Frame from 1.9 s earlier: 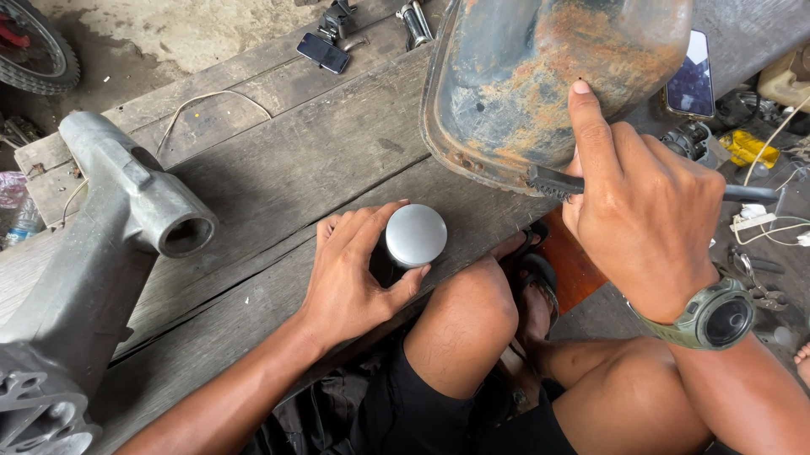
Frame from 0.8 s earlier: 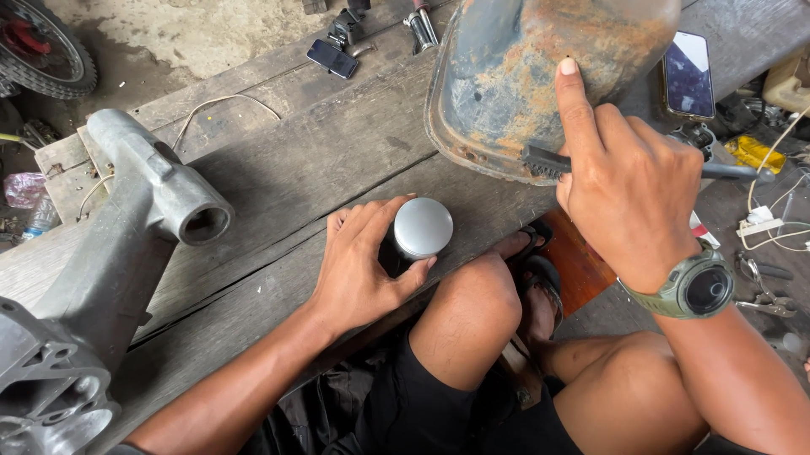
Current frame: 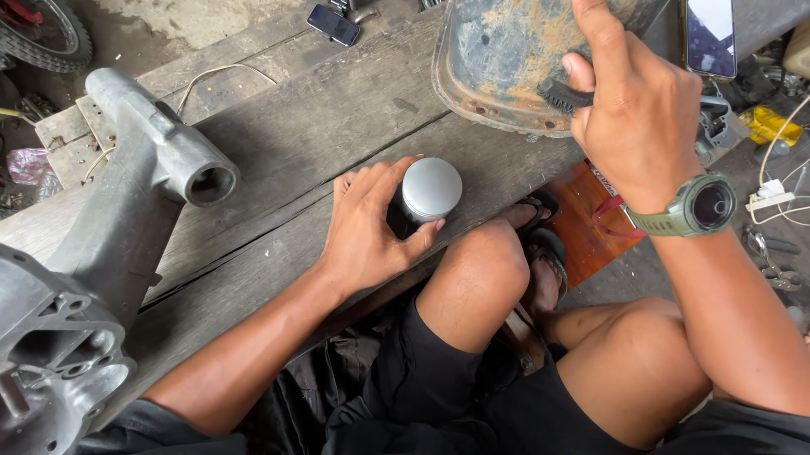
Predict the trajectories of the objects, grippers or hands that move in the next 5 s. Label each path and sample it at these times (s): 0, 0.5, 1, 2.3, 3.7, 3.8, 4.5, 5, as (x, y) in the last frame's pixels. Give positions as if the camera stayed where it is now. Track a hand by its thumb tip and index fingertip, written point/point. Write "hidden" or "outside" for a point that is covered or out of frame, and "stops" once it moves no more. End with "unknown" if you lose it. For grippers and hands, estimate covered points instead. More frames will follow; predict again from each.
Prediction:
black-handled wire brush: (633, 104) (650, 125) (651, 139) (539, 170) (510, 189) (534, 156) (514, 187) (532, 159)
right hand: (588, 58)/outside (576, 102)/(591, 62) (569, 140)/(586, 132) (501, 174)/(471, 160) (459, 214)/(463, 203) (476, 177)/(488, 169) (462, 203)/(469, 195) (487, 167)/(493, 165)

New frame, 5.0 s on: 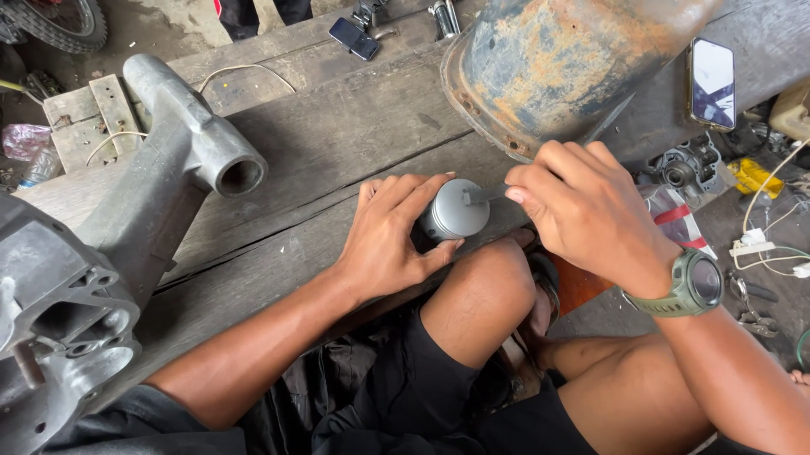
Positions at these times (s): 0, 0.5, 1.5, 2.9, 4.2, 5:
black-handled wire brush: (557, 183) (535, 200) (532, 193) (549, 179) stops
right hand: (513, 186)/(518, 185) (491, 217)/(486, 214) (488, 218)/(486, 204) (521, 196)/(495, 186) (533, 200)/(497, 185) (539, 205)/(495, 190)

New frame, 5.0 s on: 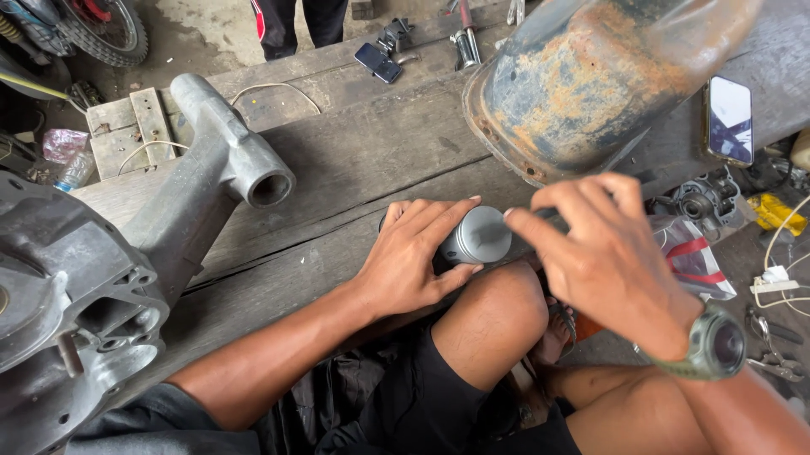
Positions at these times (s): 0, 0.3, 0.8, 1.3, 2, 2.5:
black-handled wire brush: (563, 207) (571, 198) (550, 231) (575, 201) (570, 206) (560, 211)
right hand: (555, 231)/(512, 215) (561, 216)/(521, 207) (531, 241)/(500, 239) (559, 219)/(522, 210) (557, 227)/(514, 214) (542, 230)/(506, 220)

